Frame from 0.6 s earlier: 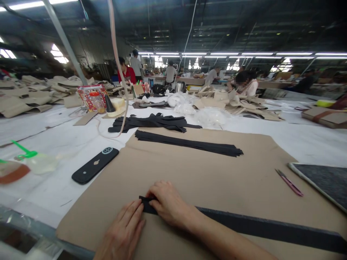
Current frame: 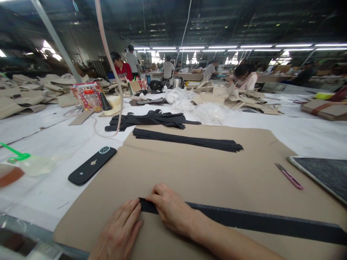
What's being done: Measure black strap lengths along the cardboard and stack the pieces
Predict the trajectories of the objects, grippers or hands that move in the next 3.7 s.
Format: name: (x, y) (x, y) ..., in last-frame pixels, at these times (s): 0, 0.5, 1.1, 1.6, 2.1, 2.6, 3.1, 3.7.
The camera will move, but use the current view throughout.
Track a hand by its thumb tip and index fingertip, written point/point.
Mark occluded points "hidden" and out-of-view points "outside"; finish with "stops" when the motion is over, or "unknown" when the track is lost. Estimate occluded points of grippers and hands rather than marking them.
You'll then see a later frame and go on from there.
black fabric strap: (230, 217) (227, 216) (221, 214) (222, 214) (234, 217) (234, 216) (231, 216) (231, 218)
left hand: (140, 224)/(142, 205) (138, 224)/(142, 205) (136, 223)/(141, 204) (134, 221)/(140, 204) (136, 220)/(143, 206) (137, 213)/(151, 198) (134, 213)/(157, 201) (135, 211)/(156, 202)
right hand: (155, 203)/(146, 205) (153, 207)/(147, 204) (154, 208)/(142, 201) (152, 206)/(138, 198) (157, 205)/(157, 206) (163, 208)/(164, 208) (179, 213)/(179, 211) (204, 215)/(203, 217)

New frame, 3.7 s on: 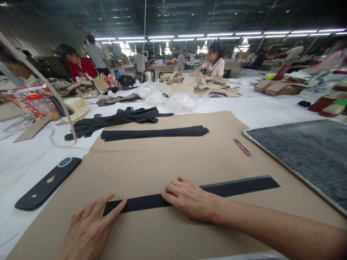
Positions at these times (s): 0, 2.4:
black fabric strap: (194, 194) (158, 200)
left hand: (102, 217)/(125, 201) (161, 205)/(173, 188)
right hand: (170, 199)/(170, 201) (193, 202)/(195, 204)

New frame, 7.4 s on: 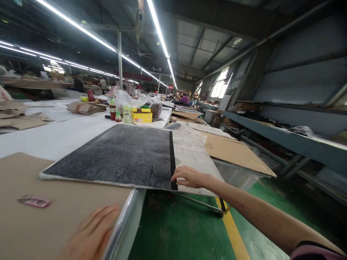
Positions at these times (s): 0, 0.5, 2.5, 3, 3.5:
black fabric strap: (172, 155) (175, 155) (149, 159) (68, 228) hidden
left hand: (116, 229)/(119, 212) (163, 202)/(170, 197) unknown
right hand: (177, 184)/(172, 182) (176, 185)/(172, 185) (110, 158)/(102, 155) unknown

